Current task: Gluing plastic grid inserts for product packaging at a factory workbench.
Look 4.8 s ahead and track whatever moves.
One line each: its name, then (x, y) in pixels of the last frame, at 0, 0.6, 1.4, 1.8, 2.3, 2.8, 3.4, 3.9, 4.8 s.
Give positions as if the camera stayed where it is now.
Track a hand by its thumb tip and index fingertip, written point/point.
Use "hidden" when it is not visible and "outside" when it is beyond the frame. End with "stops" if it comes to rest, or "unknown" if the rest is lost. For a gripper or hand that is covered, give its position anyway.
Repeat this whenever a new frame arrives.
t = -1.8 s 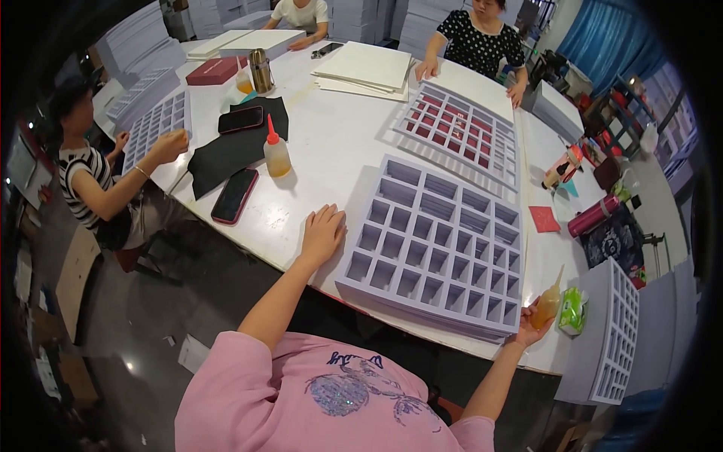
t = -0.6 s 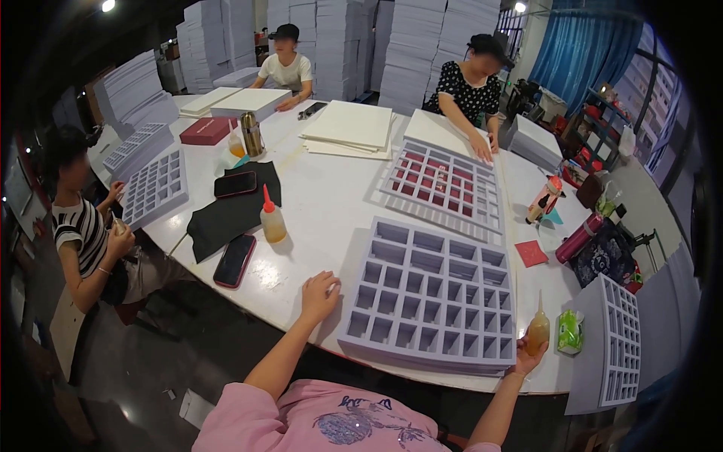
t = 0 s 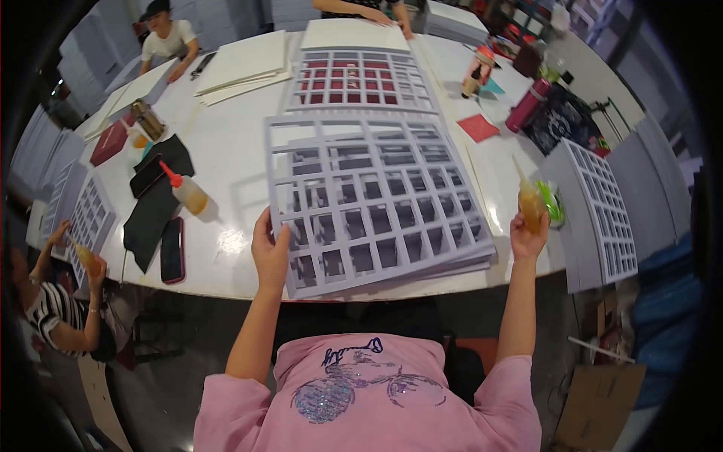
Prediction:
amber glue squeeze bottle with yellowish nozzle: (530, 205) (460, 148) (424, 175) (358, 247) (488, 176) (478, 177) (461, 219) (434, 243) (521, 207)
lavender grid insert sheet: (371, 198) (401, 240) (396, 240) (401, 241) (385, 227) (385, 226) (382, 228) (382, 230) (383, 212)
left hand: (289, 228)/(278, 210) (363, 324)/(374, 314) (368, 327)/(379, 316) (372, 329)/(383, 317) (350, 306)/(365, 304) (362, 322)/(372, 312) (368, 323)/(376, 314) (369, 333)/(378, 317) (325, 292)/(334, 275)
right hand: (546, 212)/(532, 202) (463, 145)/(478, 143) (430, 170)/(441, 169) (364, 250)/(379, 228) (497, 175)/(495, 175) (486, 174)/(494, 177) (469, 221)/(471, 216) (441, 242)/(450, 233) (530, 205)/(532, 211)

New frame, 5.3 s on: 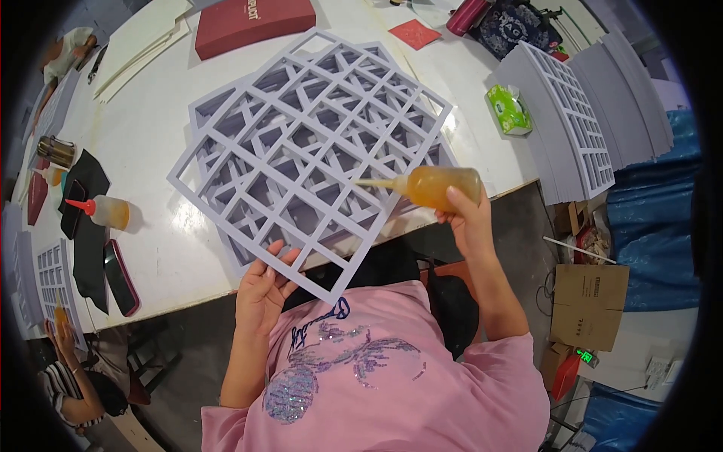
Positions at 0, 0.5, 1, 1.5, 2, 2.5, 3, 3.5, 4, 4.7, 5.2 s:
amber glue squeeze bottle with yellowish nozzle: (441, 188) (437, 201) (501, 155) (430, 257) (375, 209) (253, 82) (240, 169) (267, 138) (312, 67) (309, 213) (365, 83)
lavender grid insert sheet: (314, 156) (314, 158) (312, 159) (309, 163) (300, 178) (274, 191) (264, 201) (262, 197) (270, 187) (274, 185) (270, 177)
left hand: (271, 269)/(278, 244) (268, 272)/(268, 238) (259, 279)/(264, 253) (263, 279)/(266, 251) (220, 274)/(236, 254) (179, 249)/(205, 240) (180, 251)/(207, 244) (170, 244)/(179, 217) (165, 231)/(181, 211) (152, 234)/(176, 214) (154, 257)/(162, 233)
right hand: (453, 188)/(454, 177) (457, 202)/(444, 193) (512, 156)/(514, 158) (439, 260)/(443, 242) (389, 213)/(381, 181) (249, 75)/(272, 68) (238, 165)/(250, 144) (277, 127)/(275, 127) (315, 60)/(325, 60) (319, 203)/(315, 183) (371, 80)/(385, 79)

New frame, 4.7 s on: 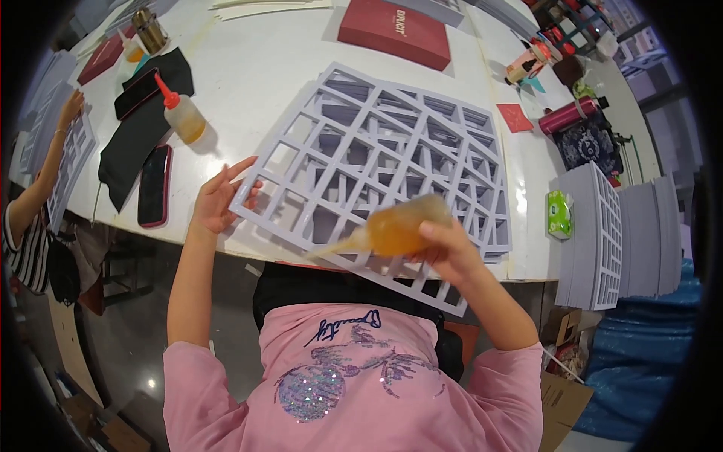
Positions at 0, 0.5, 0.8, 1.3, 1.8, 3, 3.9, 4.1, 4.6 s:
amber glue squeeze bottle with yellowish nozzle: (404, 227) (476, 144) (434, 210) (479, 201) (501, 192) (459, 278) (516, 253) (486, 291) (510, 259)
lavender grid insert sheet: (361, 186) (357, 177) (355, 179) (349, 168) (361, 163) (363, 165) (355, 165) stops
left hand: (221, 165)/(252, 160) (206, 188)/(225, 170) (231, 208)/(229, 180) (230, 170)/(225, 147) (228, 157)/(236, 141) (224, 156)/(233, 140) (220, 156)/(229, 141) (218, 155)/(228, 139) (222, 151)/(237, 139)
right hand: (424, 223)/(416, 205) (485, 145)/(489, 148) (444, 214)/(451, 199) (494, 206)/(486, 197) (511, 195)/(512, 195) (480, 281)/(470, 265) (527, 257)/(526, 251) (498, 295)/(500, 281) (529, 271)/(512, 254)

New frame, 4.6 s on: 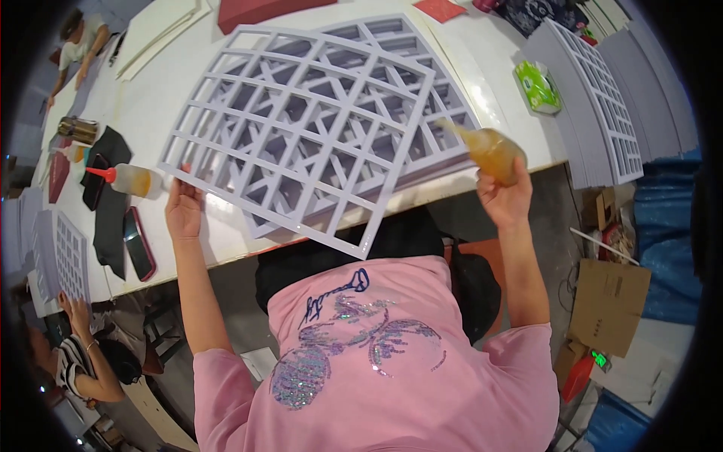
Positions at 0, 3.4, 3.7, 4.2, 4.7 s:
amber glue squeeze bottle with yellowish nozzle: (494, 154) (199, 174) (182, 201) (166, 193) (166, 193)
bunch of lavender grid inserts: (601, 97) hidden (604, 80) hidden outside
left hand: (173, 184)/(182, 167) (219, 171)/(184, 173) (203, 192)/(170, 196) (221, 199)/(172, 201) (221, 107)/(227, 91)
right hand: (520, 161)/(494, 148) (584, 117)/(593, 106) (597, 108)/(609, 71) unknown

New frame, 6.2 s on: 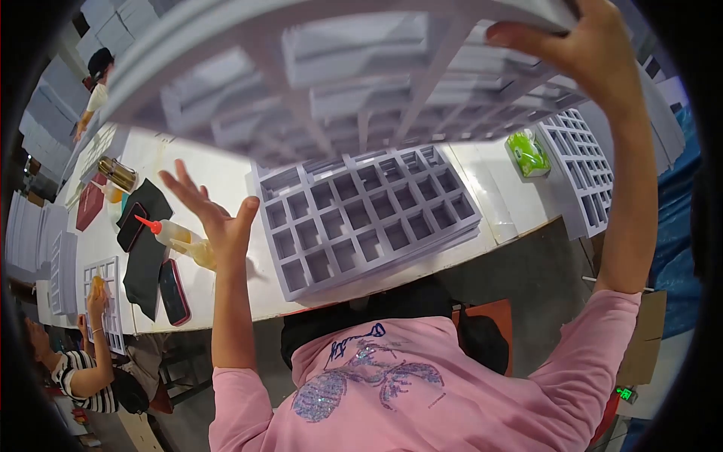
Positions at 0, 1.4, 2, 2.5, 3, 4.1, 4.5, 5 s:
amber glue squeeze bottle with yellowish nozzle: (203, 253) (203, 253) (203, 253) (203, 253) (203, 253) (430, 193) (457, 123) (415, 95)
bunch of lavender grid inserts: (350, 85) (352, 189) (357, 175) (576, 115) (576, 166) stops
lavender grid insert sheet: hidden hidden hidden (354, 184) (354, 184) (350, 176) (351, 203) (376, 218)
left hand: (258, 195)/(165, 177) (260, 254)/(271, 247) (253, 240)/(247, 221) (257, 263)/(247, 245) (241, 304)/(216, 300) (275, 231)/(253, 223) (309, 273)/(289, 254) (356, 311)/(364, 295)
right hand: (484, 42)/outside (441, 149)/(446, 156) (463, 153)/(469, 149) (612, 197)/(614, 194) (607, 215)/(624, 226) (465, 187)/(447, 175) (476, 128)/(485, 115) (417, 90)/(435, 89)

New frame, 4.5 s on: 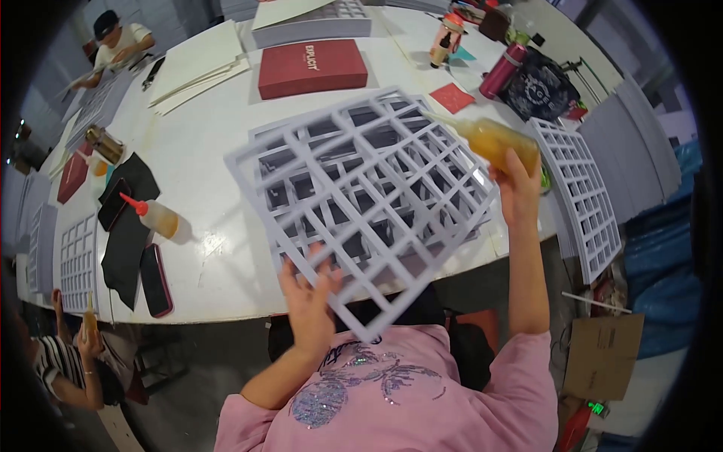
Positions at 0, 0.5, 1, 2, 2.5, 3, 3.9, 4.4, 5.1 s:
amber glue squeeze bottle with yellowish nozzle: (498, 146) (447, 105) (432, 121) (437, 155) (453, 119) (438, 174) (503, 188) (522, 192) (445, 322)
lavender grid insert sheet: (364, 203) (384, 222) (385, 223) (351, 204) (355, 203) (356, 205) (343, 202) (348, 200) (350, 208)
left hand: (321, 275)/(298, 252) (362, 318)/(369, 302) (369, 320)/(376, 302) (354, 305)/(360, 288) (357, 316)/(364, 298) (362, 317)/(368, 300) (316, 304)/(328, 294) (312, 312)/(321, 294) (316, 311)/(325, 292)
right hand: (510, 152)/(518, 140) (450, 101)/(465, 102) (440, 115)/(450, 118) (456, 150)/(442, 153) (464, 114)/(465, 119) (448, 172)/(452, 169) (518, 189)/(510, 185) (533, 193)/(532, 193) (458, 325)/(461, 298)

